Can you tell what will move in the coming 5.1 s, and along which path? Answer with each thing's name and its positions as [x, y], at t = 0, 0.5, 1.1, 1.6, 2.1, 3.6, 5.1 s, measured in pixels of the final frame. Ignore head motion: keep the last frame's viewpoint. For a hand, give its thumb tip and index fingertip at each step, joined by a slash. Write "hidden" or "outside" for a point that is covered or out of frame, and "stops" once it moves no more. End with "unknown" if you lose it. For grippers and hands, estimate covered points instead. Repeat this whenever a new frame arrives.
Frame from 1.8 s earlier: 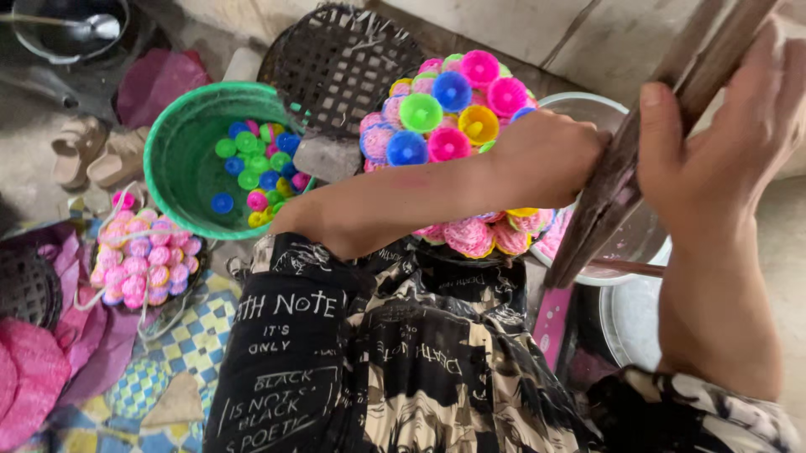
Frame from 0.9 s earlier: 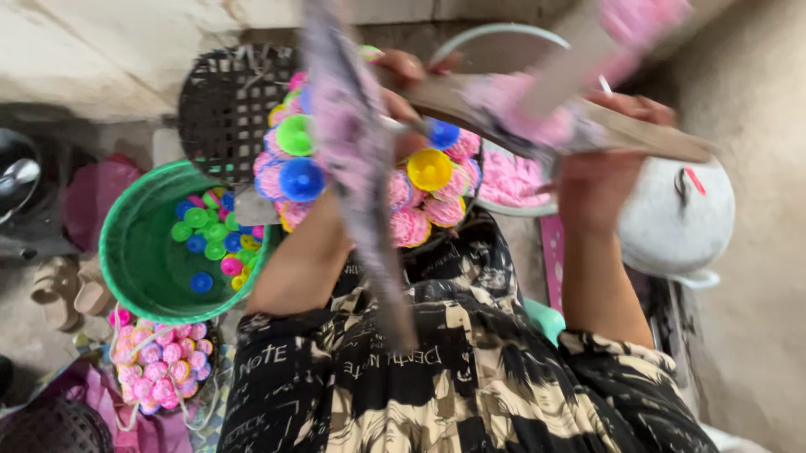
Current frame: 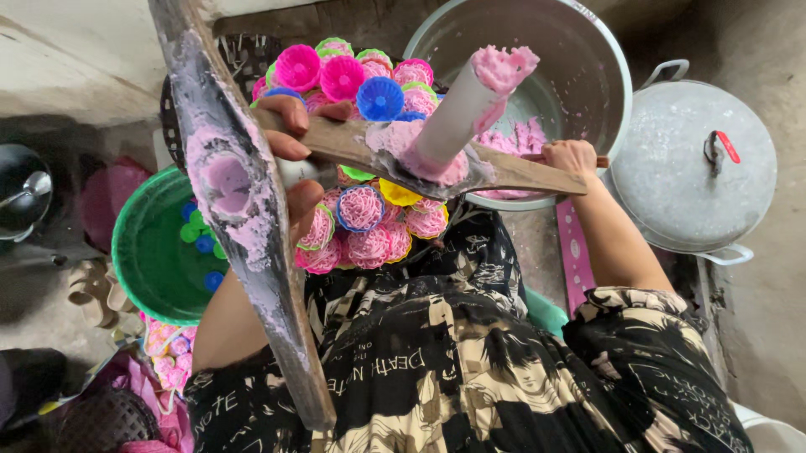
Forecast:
wooden press handle with metal barrel: [229, 182] [233, 194] [374, 161] [520, 139] [487, 87] [514, 86] [202, 99]
wooden press handle with white plunger: [432, 157] [439, 166] [462, 215] [483, 208] [478, 170] hidden [382, 187]
wooden dough spatula: [544, 159] [535, 163] [644, 134] [730, 81] [791, 61] [616, 118] [570, 136]
left hand: [325, 196]/[301, 159] [330, 206]/[307, 165] [417, 196]/[406, 147] [504, 166]/[503, 133] [488, 113]/[478, 100] [502, 100]/[496, 84] [303, 135]/[282, 85]
right hand: [535, 163]/[549, 161] [532, 173]/[530, 167] [671, 152]/[666, 150] [734, 122]/[749, 68] [769, 118]/[803, 89] [621, 151]/[652, 151] [512, 144]/[517, 122]

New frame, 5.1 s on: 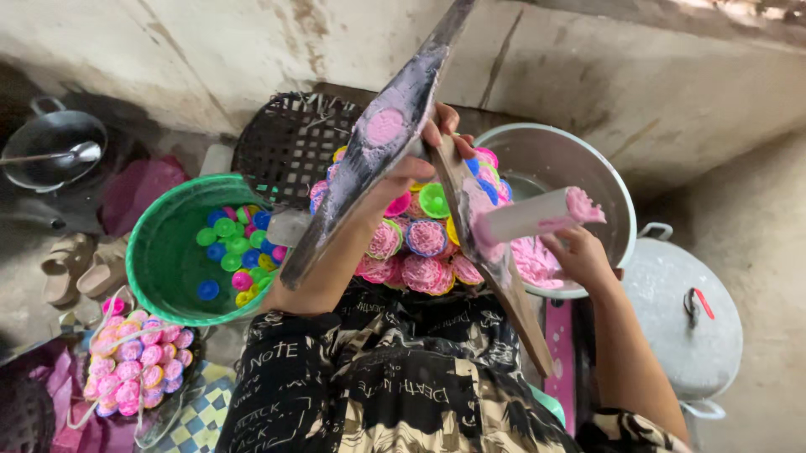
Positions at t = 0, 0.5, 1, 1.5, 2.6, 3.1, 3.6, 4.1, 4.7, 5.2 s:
wooden press handle with metal barrel: [382, 130] [396, 226] [400, 212] [379, 178] [391, 176] [384, 184] [373, 185] [401, 160] [415, 177] [430, 169]
wooden press handle with white plunger: [482, 229] [525, 225] [472, 201] [430, 157] [421, 145] [415, 161] [404, 170] [440, 142] [439, 158] [448, 156]
wooden dough spatula: [579, 258] [584, 276] stops
left hand: [437, 176]/[440, 139] [420, 237]/[433, 191] [401, 222]/[394, 194] [386, 197]/[380, 163] [247, 45]/[289, 54] [249, 61]/[294, 75] [252, 70]/[293, 89] [270, 22]/[307, 51] [293, 63]/[325, 75] [291, 52]/[340, 54]
right hand: [540, 247]/[544, 232] [582, 237]/[511, 198] [447, 269]/[484, 174] [469, 211]/[446, 209] [500, 188]/[488, 205] [486, 209]/[481, 217] [472, 218]/[466, 217] [519, 184]/[497, 211] [508, 186]/[511, 221] [503, 184]/[504, 198]

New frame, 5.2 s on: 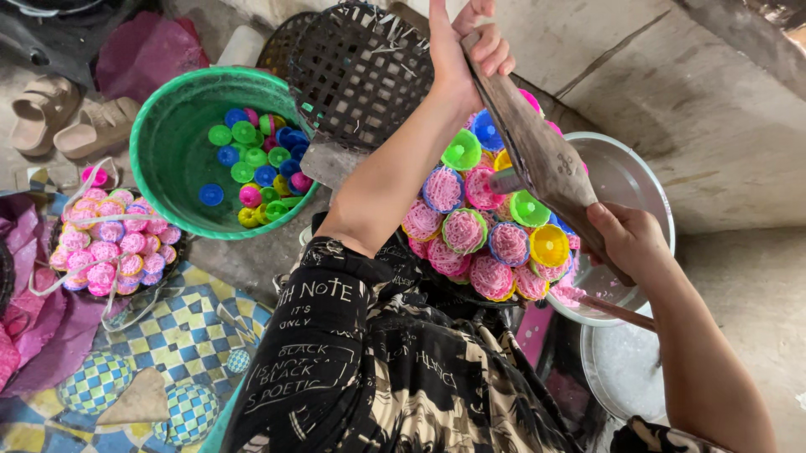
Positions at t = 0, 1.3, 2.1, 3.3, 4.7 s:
wooden press handle with metal barrel: [529, 170] [545, 179] [591, 312] [549, 194] [572, 246]
wooden press handle with white plunger: [554, 164] [573, 181] [718, 356] [629, 260] [638, 292]
wooden dough spatula: [611, 308] [611, 308] hidden [562, 286] [542, 270]
left hand: outside/[490, 13] [493, 177]/[499, 143] [561, 309]/[563, 301] [575, 237]/[579, 211] [588, 279]/[596, 252]
right hand: [593, 208]/[581, 218] [585, 239]/[558, 251] [682, 346]/[734, 320] [555, 283]/[557, 286] [524, 264]/[529, 266]

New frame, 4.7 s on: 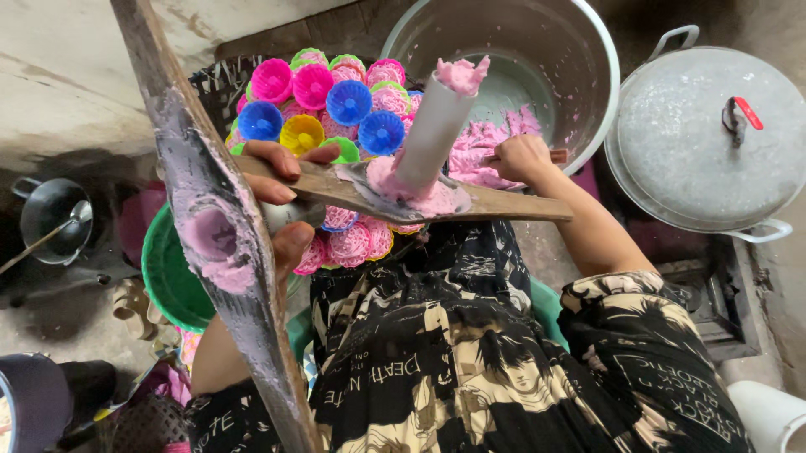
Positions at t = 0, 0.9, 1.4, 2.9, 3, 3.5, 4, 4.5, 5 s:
wooden press handle with metal barrel: [212, 233] [451, 147] [477, 126] [486, 125] [490, 134] [478, 117] [464, 75] [457, 63] [457, 66]
wooden press handle with white plunger: [411, 186] [486, 187] [456, 184] [464, 189] [467, 197] [458, 181] [461, 160] stops
wooden dough spatula: [504, 160] [685, 94] [597, 143] [664, 112] [656, 111] [615, 155] [557, 123] [557, 131] [552, 132]
left hand: [316, 228]/[286, 200] [444, 164]/[439, 148] [467, 146]/[463, 124] [473, 143]/[469, 109] [480, 150]/[477, 116] [458, 133]/[459, 117] [457, 93]/[448, 71] [453, 81]/[441, 65] [451, 78]/[439, 64]
right hand: [490, 164]/[501, 161] [707, 112]/[682, 99] [507, 150]/[490, 134] [650, 139]/[689, 105] [627, 141]/[677, 109] [538, 152]/[535, 133] [565, 141]/[575, 125] [546, 146]/[564, 137] [543, 146]/[561, 134]

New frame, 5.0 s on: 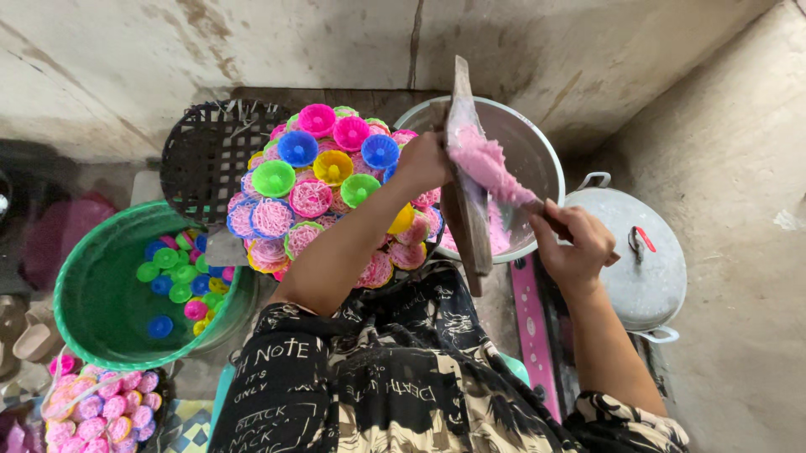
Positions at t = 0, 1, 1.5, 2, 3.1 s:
wooden press handle with metal barrel: [466, 154] [400, 126] [237, 108] [292, 212] [285, 185]
wooden press handle with white plunger: [458, 226] [436, 201] [369, 199] [423, 160] [377, 144]
wooden dough spatula: [542, 210] [575, 188] [529, 228] stops
left hand: [461, 161]/[451, 149] [418, 166]/[422, 128] [312, 159]/[315, 114] [307, 223]/[303, 170] [214, 99]/[233, 21]
right hand: [535, 219]/[550, 211] [561, 197]/[565, 192] [471, 185]/[451, 184] [414, 223]/[439, 136] [429, 223]/[370, 212]

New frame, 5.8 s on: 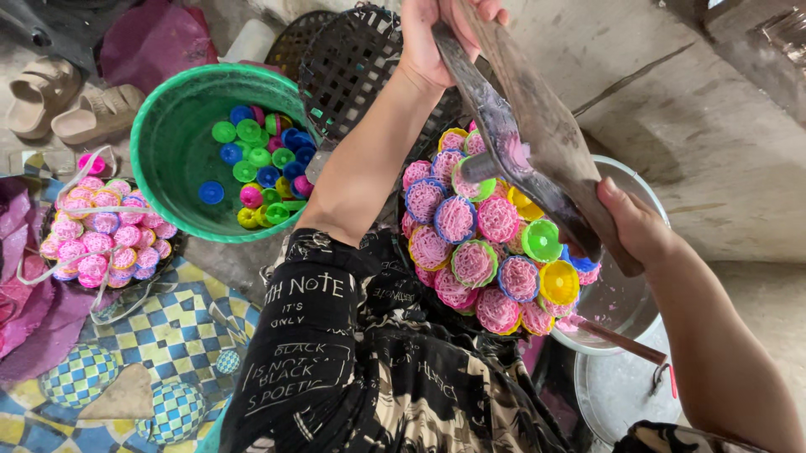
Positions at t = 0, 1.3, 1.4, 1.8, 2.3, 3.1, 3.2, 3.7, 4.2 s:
wooden press handle with metal barrel: [506, 151] [604, 143] [598, 150] [657, 328] [661, 424] [600, 268] [592, 272] [600, 285] [612, 285]
wooden press handle with white plunger: [554, 141] [645, 144] [640, 150] [690, 345] outside [727, 356] [705, 355] [692, 359] [699, 354]
wooden dough spatula: [617, 340] [617, 340] [617, 340] [617, 340] [612, 340] [605, 340] [600, 341] [579, 341] [599, 353]
left hand: outside [538, 94]/[578, 62] [566, 180]/[577, 126] [644, 316]/[656, 298] [643, 385]/[649, 379] [635, 318]/[652, 290] [622, 317]/[641, 293] [623, 329]/[641, 307] [630, 331]/[652, 311]
right hand: [605, 186]/[569, 220] [680, 221]/[599, 238] [670, 225]/[588, 234] outside/[765, 327] outside/[753, 412] [572, 313]/[602, 302] [578, 333]/[593, 328] [554, 335]/[560, 343] [578, 353]/[579, 348]

